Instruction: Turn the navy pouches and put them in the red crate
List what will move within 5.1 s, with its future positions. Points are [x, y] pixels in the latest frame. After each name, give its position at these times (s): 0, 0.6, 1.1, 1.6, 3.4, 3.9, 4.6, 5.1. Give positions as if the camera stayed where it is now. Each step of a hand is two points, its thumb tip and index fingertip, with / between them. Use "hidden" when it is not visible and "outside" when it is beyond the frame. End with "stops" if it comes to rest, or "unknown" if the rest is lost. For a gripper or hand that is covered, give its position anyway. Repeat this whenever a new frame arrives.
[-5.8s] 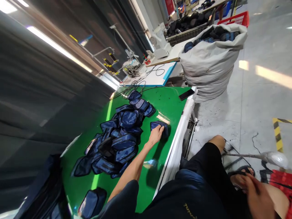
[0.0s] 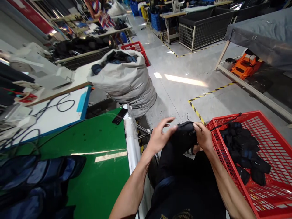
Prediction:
navy fabric pouch: [183, 136] [192, 165] [192, 166] [190, 163] hidden hidden hidden hidden
navy fabric pouch: [73, 167] [73, 167] [73, 167] [73, 167] [73, 167] [74, 167] [158, 154] [179, 151]
left hand: [175, 126]/[175, 119] [189, 150]/[188, 154] [188, 153]/[187, 156] [180, 154]/[175, 161] [135, 148]/[136, 143] [87, 166]/[81, 165] [151, 155]/[150, 165] [177, 153]/[176, 161]
right hand: [194, 124]/[192, 124] [196, 151]/[198, 156] [201, 158]/[197, 156] [204, 158]/[206, 154] unknown

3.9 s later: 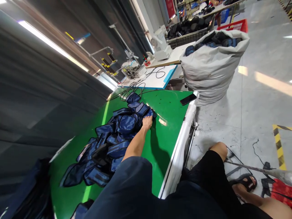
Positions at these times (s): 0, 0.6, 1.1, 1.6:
navy fabric pouch: [151, 114] [212, 159] [239, 181] [290, 215]
left hand: [157, 119]/[155, 116] [212, 159]/[205, 165] [245, 187]/[235, 190] unknown

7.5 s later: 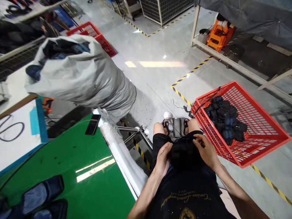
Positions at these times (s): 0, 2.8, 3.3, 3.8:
navy fabric pouch: hidden outside [141, 156] [169, 138]
left hand: [173, 144]/[170, 151] outside [130, 156]/[130, 153] [167, 141]/[165, 150]

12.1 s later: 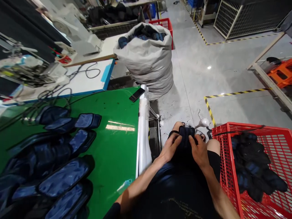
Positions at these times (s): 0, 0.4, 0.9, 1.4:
navy fabric pouch: [186, 137] [188, 137] [193, 137] [200, 147]
left hand: [181, 137]/[180, 139] [187, 142]/[183, 147] [190, 147]/[188, 150] [196, 153]/[192, 158]
right hand: [190, 136]/[192, 143] [191, 140]/[191, 144] [196, 144]/[196, 150] [216, 147]/[214, 153]

